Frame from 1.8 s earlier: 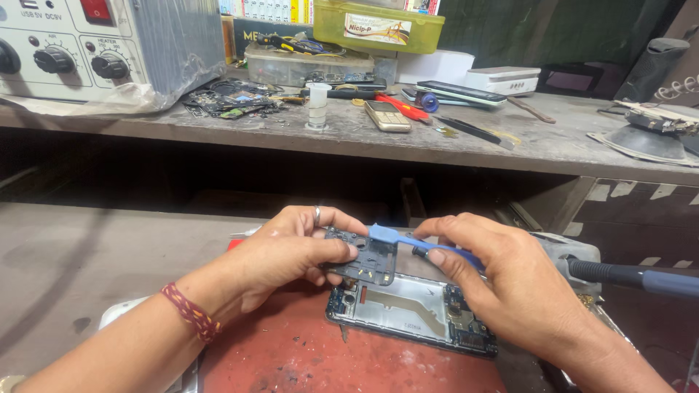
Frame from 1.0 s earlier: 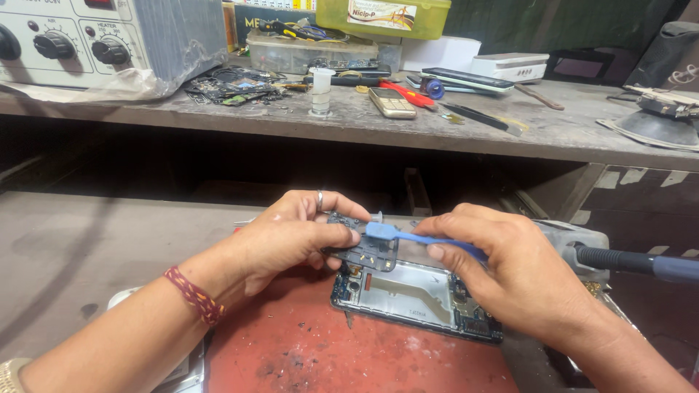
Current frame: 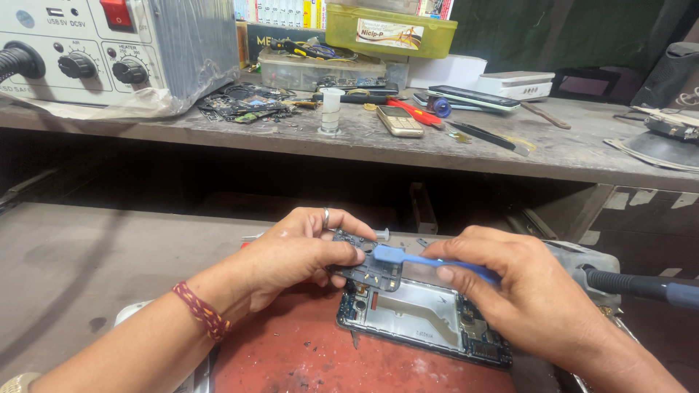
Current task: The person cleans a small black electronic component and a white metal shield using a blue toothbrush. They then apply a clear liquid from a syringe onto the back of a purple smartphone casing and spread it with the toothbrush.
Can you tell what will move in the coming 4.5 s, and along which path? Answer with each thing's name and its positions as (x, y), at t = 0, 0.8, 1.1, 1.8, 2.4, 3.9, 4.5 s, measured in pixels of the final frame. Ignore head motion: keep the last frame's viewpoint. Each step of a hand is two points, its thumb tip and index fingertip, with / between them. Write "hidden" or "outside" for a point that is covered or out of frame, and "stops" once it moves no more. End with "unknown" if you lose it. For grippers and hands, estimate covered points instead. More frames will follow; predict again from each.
blue toothbrush: (446, 264) (460, 251) (458, 251) (461, 247) (447, 258) (449, 250) (453, 244)
small black plastic phone component: (368, 262) (369, 261) (369, 262) (373, 262) (371, 263) (369, 259) (363, 246)
left hand: (360, 256)/(373, 242) (358, 256)/(372, 244) (358, 256)/(372, 243) (363, 256)/(375, 243) (361, 256)/(374, 243) (362, 255)/(375, 243) (361, 240)/(368, 229)
right hand: (442, 274)/(432, 258) (454, 262)/(439, 243) (453, 264)/(441, 243) (458, 258)/(443, 237) (441, 269)/(429, 250) (445, 259)/(430, 243) (446, 254)/(433, 237)

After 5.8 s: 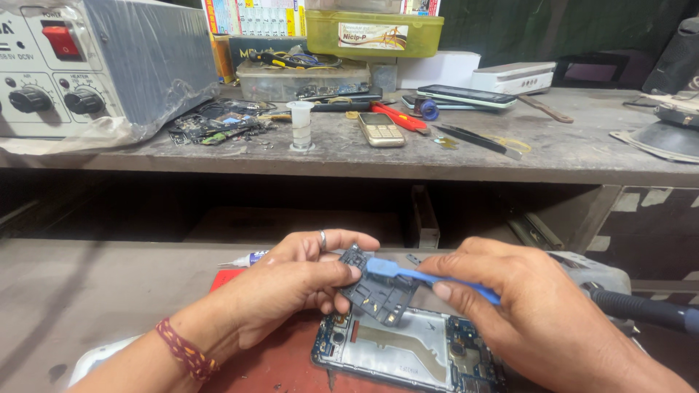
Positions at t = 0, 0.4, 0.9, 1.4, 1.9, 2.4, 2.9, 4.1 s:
right hand: (437, 292)/(420, 271) (436, 286)/(423, 268) (437, 286)/(424, 266) (437, 290)/(423, 271) (427, 292)/(412, 273) (439, 285)/(420, 267) (433, 287)/(415, 269) (422, 292)/(404, 268)

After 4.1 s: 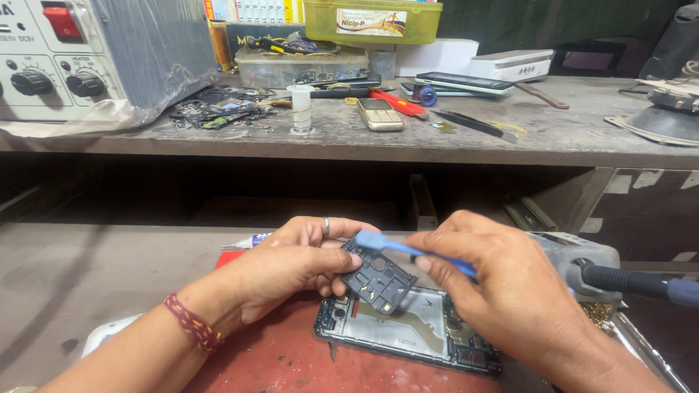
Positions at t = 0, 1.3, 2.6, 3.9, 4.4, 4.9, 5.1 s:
blue toothbrush: (430, 257) (441, 259) (429, 257) (442, 244) (439, 258) (439, 254) (440, 252)
small black plastic phone component: (377, 276) (377, 283) (368, 280) (351, 251) (350, 257) (356, 271) (354, 268)
left hand: (358, 261)/(380, 241) (362, 266)/(383, 248) (366, 259)/(377, 247) (354, 239)/(353, 218) (356, 245)/(365, 230) (360, 260)/(379, 245) (360, 260)/(379, 245)
right hand: (422, 269)/(405, 246) (420, 264)/(406, 244) (422, 268)/(406, 246) (437, 258)/(424, 240) (429, 268)/(415, 248) (432, 263)/(419, 247) (431, 260)/(417, 244)

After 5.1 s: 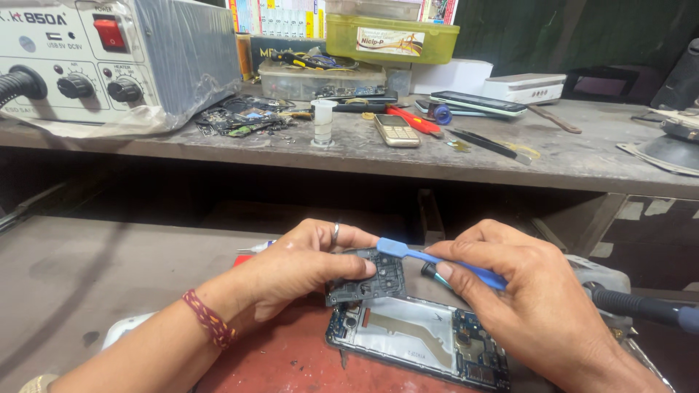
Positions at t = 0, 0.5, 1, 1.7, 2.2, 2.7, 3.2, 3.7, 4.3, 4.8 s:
small black plastic phone component: (366, 276) (361, 274) (364, 276) (362, 272) (360, 263) (357, 251) (382, 272) (381, 269) (380, 275) (376, 262)
left hand: (373, 269)/(391, 255) (368, 267)/(386, 255) (371, 273)/(384, 258) (371, 267)/(383, 255) (364, 258)/(376, 244) (362, 241)/(358, 233) (379, 277)/(389, 254) (378, 276)/(390, 253) (373, 269)/(382, 252) (368, 258)/(376, 236)
right hand: (443, 273)/(429, 257) (442, 277)/(433, 262) (454, 275)/(440, 261) (458, 275)/(444, 260) (455, 272)/(441, 254) (451, 273)/(439, 256) (436, 280)/(424, 261) (432, 279)/(414, 257) (438, 278)/(427, 261) (456, 273)/(446, 255)

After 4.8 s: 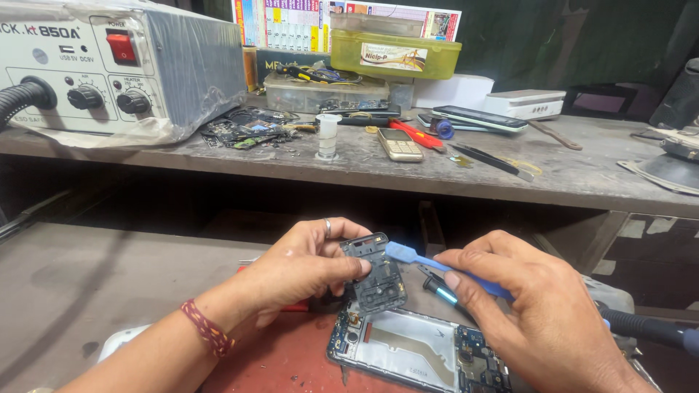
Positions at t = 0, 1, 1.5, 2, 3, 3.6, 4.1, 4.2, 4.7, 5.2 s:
blue toothbrush: (459, 273) (450, 293) (450, 295) (454, 287) (451, 278) (446, 293) (453, 282) (445, 298) (441, 299) (440, 304)
small black plastic phone component: (374, 274) (366, 282) (365, 279) (367, 288) (365, 285) (372, 290) (373, 296) (373, 292) (374, 297) (378, 303)
left hand: (366, 269)/(374, 248) (365, 271)/(379, 247) (363, 268)/(375, 244) (368, 275)/(380, 254) (363, 271)/(375, 246) (362, 265)/(378, 255) (362, 272)/(377, 261) (361, 270)/(377, 259) (363, 270)/(376, 261) (359, 267)/(374, 269)
right hand: (453, 286)/(443, 267) (440, 305)/(426, 283) (441, 310)/(425, 287) (442, 296)/(429, 279) (446, 289)/(427, 269) (435, 308)/(420, 287) (449, 293)/(429, 271) (435, 308)/(419, 289) (435, 312)/(412, 290) (434, 317)/(410, 292)

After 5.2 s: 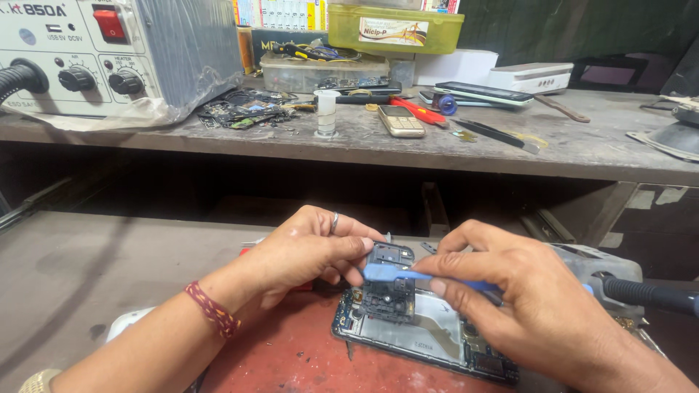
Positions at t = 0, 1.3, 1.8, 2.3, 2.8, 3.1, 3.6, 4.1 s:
blue toothbrush: (450, 281) (438, 296) (431, 304) (433, 308) (439, 294) (445, 291) (458, 263) (459, 266)
small black plastic phone component: (387, 282) (382, 288) (382, 286) (382, 285) (380, 266) (368, 261) (374, 281) (390, 293)
left hand: (368, 246)/(382, 248) (367, 249)/(380, 251) (368, 247)/(380, 250) (367, 246)/(379, 248) (363, 233)/(377, 237) (353, 230)/(365, 234) (362, 244)/(373, 248) (372, 251)/(383, 255)
right hand: (445, 294)/(419, 270) (430, 307)/(404, 288) (423, 320)/(399, 299) (419, 323)/(397, 306) (434, 306)/(409, 289) (442, 301)/(416, 284) (453, 273)/(440, 256) (446, 275)/(431, 257)

